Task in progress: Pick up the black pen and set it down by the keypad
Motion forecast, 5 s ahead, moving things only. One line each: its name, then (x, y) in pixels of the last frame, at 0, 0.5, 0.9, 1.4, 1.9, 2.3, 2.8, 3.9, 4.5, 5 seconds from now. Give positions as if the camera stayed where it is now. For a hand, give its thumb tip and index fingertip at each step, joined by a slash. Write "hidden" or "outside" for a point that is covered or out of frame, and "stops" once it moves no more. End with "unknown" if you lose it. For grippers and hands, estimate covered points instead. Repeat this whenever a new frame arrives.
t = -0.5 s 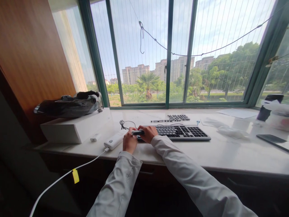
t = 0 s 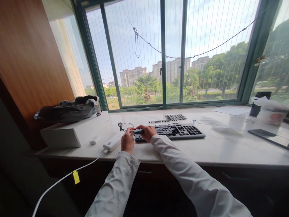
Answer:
black pen-shaped keycap puller: (140, 131) (140, 131) (141, 130) (151, 126) (169, 121) stops
small black keycap: hidden hidden hidden (135, 133) (137, 130) (142, 124) hidden hidden (147, 121) (147, 122)
left hand: (132, 132)/(135, 129) (133, 132)/(136, 130) (136, 133)/(135, 131) (137, 133)/(138, 132) (139, 132)/(138, 129) (142, 126)/(142, 124) (146, 122)/(146, 121) stops
right hand: (140, 132)/(138, 129) (141, 132)/(138, 130) (141, 130)/(141, 129) (153, 126)/(151, 122) (171, 120)/(170, 119) (170, 120)/(169, 120) stops

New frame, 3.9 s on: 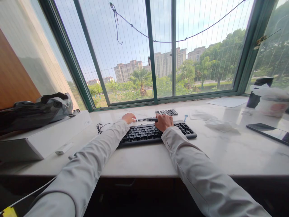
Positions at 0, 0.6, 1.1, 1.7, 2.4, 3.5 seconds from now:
black pen-shaped keycap puller: (154, 120) (153, 120) (154, 120) (154, 119) (159, 117) (123, 122)
left hand: (136, 121)/(136, 119) (134, 122)/(134, 119) (133, 122)/(133, 120) (132, 119)/(133, 117) (116, 142)/(118, 139) (116, 143)/(118, 141)
right hand: (158, 120)/(157, 120) (158, 120)/(157, 119) (158, 120)/(157, 120) (158, 119)/(157, 118) (158, 118)/(158, 116) (115, 120)/(120, 129)

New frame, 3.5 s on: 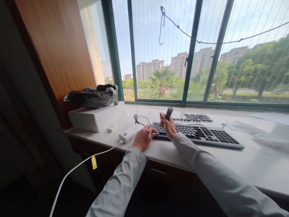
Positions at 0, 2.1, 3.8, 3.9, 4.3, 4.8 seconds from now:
black pen-shaped keycap puller: (168, 117) (161, 118) (161, 118) (162, 118) (163, 117) (160, 119)

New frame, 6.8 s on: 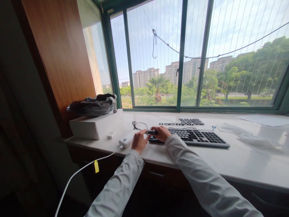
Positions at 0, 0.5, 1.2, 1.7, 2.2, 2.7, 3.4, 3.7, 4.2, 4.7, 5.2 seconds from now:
black pen-shaped keycap puller: (153, 133) (153, 132) (186, 125) (185, 125) (185, 126) (185, 127) (185, 126) (185, 126) (185, 125) (185, 128) (176, 119)
small black keycap: hidden hidden (152, 121) hidden hidden hidden hidden (158, 123) stops
left hand: (150, 134)/(150, 131) (149, 135)/(149, 134) (155, 123)/(154, 122) (157, 123)/(156, 122) (158, 124)/(157, 123) (157, 124)/(157, 123) (157, 124)/(157, 123) (156, 124)/(157, 122) (158, 123)/(158, 124) (152, 133)/(152, 133) (151, 135)/(151, 135)
right hand: (151, 134)/(151, 133) (156, 132)/(156, 131) (191, 126)/(191, 128) (191, 128)/(190, 128) (190, 128)/(190, 129) (190, 128)/(190, 129) (190, 128)/(190, 129) (191, 128)/(190, 129) (190, 129)/(190, 129) (190, 130)/(190, 129) (172, 118)/(171, 123)

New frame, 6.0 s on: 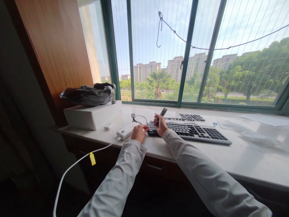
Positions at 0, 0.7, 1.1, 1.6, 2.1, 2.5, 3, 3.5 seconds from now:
black pen-shaped keycap puller: (161, 116) (159, 117) (157, 117) (155, 117) (153, 118) (161, 116) (158, 116) (155, 116)

